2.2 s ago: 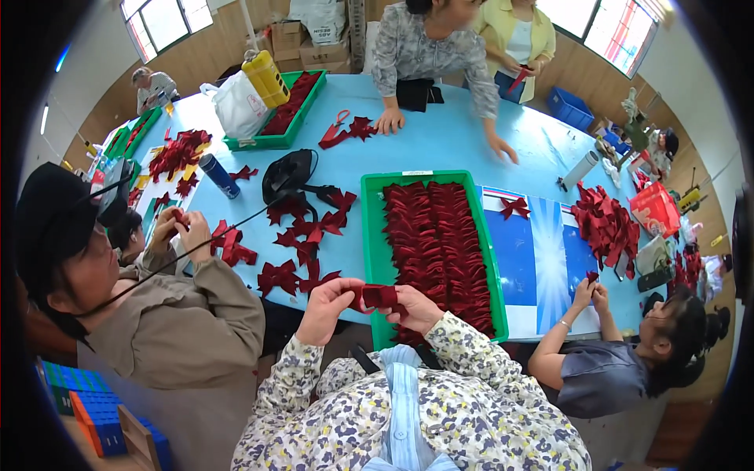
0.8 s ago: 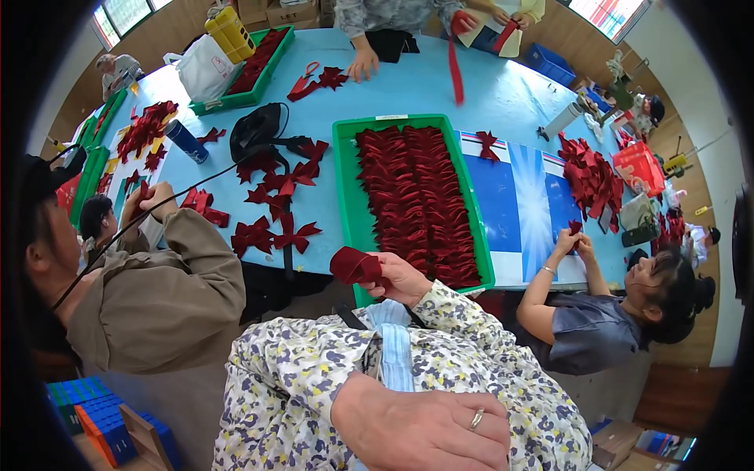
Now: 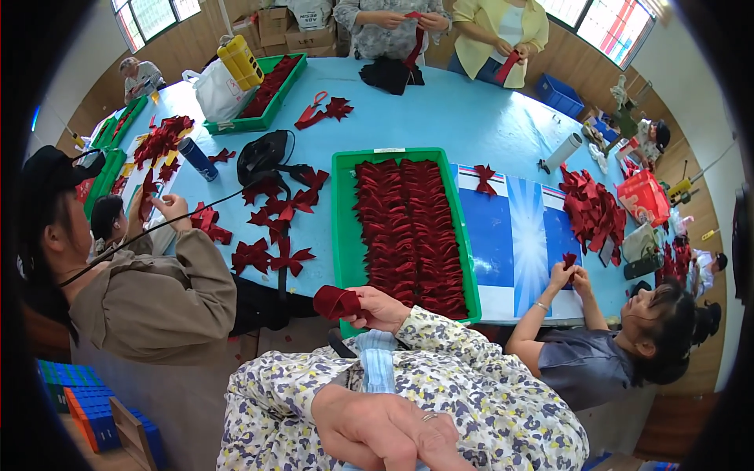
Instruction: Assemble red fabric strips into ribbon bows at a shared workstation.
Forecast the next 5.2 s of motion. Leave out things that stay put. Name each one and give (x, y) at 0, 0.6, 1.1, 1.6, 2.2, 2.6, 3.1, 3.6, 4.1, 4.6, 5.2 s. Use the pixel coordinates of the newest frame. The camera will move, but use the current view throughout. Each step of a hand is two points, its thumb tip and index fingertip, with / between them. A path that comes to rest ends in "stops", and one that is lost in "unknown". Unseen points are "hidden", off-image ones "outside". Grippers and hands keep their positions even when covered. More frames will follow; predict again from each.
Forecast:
dark red fabric strip: (337, 303) (340, 305) (342, 286) (316, 301) (330, 304) (345, 304) (368, 296) (373, 287) (339, 295) (332, 297) (308, 310)
left hand: outside (387, 448)/(396, 462) (276, 288)/(283, 285) (292, 291)/(310, 294) (305, 296)/(313, 301) (317, 301)/(328, 305) (340, 295)/(357, 296) (348, 290)/(365, 292) (318, 296)/(333, 298) (310, 298)/(324, 300) (291, 309)/(298, 313)
right hand: (345, 301)/(335, 303) (349, 303)/(340, 306) (353, 286)/(344, 287) (322, 299)/(311, 298) (337, 301)/(326, 302) (352, 302)/(341, 304) (378, 292)/(366, 296) (381, 284)/(374, 288) (344, 292)/(336, 295) (334, 296)/(325, 299) (311, 309)/(304, 310)

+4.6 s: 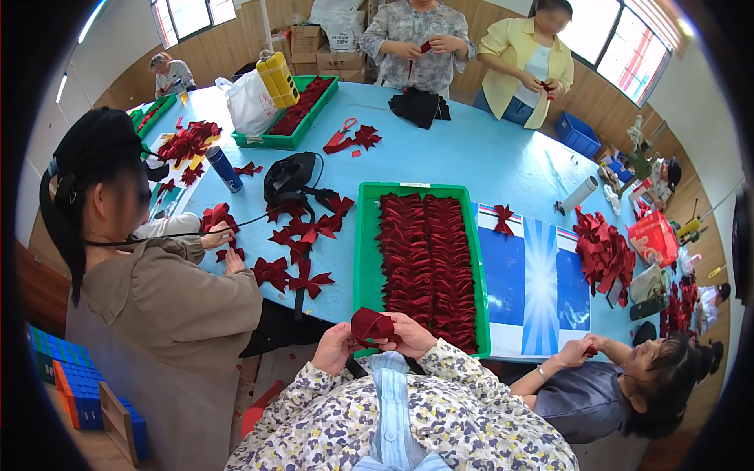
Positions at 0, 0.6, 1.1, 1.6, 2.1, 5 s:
dark red fabric strip: (372, 325) (347, 335) (350, 334) (349, 332) (350, 333) (355, 327)
left hand: (349, 325)/(361, 327) (328, 332)/(333, 337) stops
right hand: (378, 326)/(369, 327) (352, 335)/(345, 335) unknown

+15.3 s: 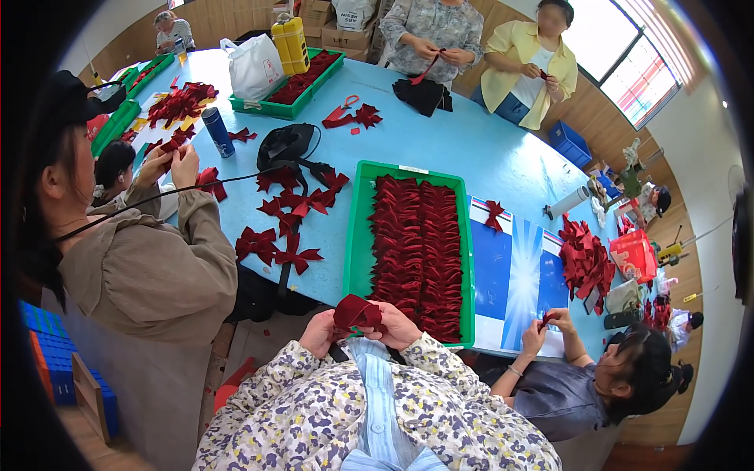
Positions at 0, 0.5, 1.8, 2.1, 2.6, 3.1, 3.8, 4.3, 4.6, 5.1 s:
dark red fabric strip: (356, 312) (356, 323) (355, 320) (355, 318) (353, 319) (357, 316) (356, 313) (349, 324) (317, 329) (260, 341)
left hand: (342, 315)/(350, 315) (343, 321)/(354, 322) (345, 317)/(355, 317) (348, 317)/(357, 317) (344, 318)/(353, 318) (347, 316)/(356, 316) (344, 312)/(355, 313) (334, 315)/(348, 321) (277, 341)/(279, 343) (248, 362)/(255, 364)
right hand: (367, 314)/(357, 314) (367, 325)/(357, 323) (365, 319)/(353, 318) (366, 318)/(354, 317) (362, 320)/(353, 319) (367, 316)/(356, 315) (366, 314)/(356, 314) (363, 319)/(358, 319) (324, 330)/(320, 328) (289, 345)/(287, 341)

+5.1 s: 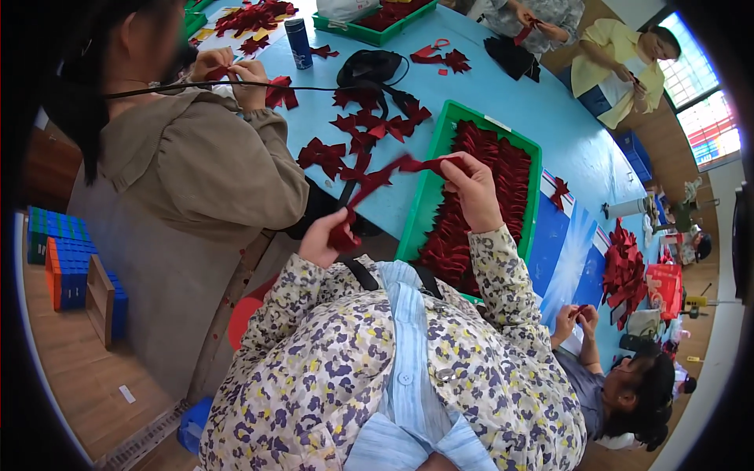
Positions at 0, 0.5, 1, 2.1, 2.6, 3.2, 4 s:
dark red fabric strip: (383, 177) (402, 200) (443, 215) (421, 213) (453, 212) (433, 217) (468, 215)
left hand: (347, 217)/(353, 222) (393, 215)/(387, 189) (434, 217)/(436, 217) (427, 191)/(425, 188) (432, 184)/(454, 193) (430, 201)/(437, 197) (462, 196)/(462, 195)
right hand: (441, 170)/(438, 166) (415, 187)/(411, 187) (466, 184)/(463, 175) (434, 204)/(426, 202) (464, 208)/(457, 203) (438, 229)/(442, 222) (472, 216)/(465, 211)

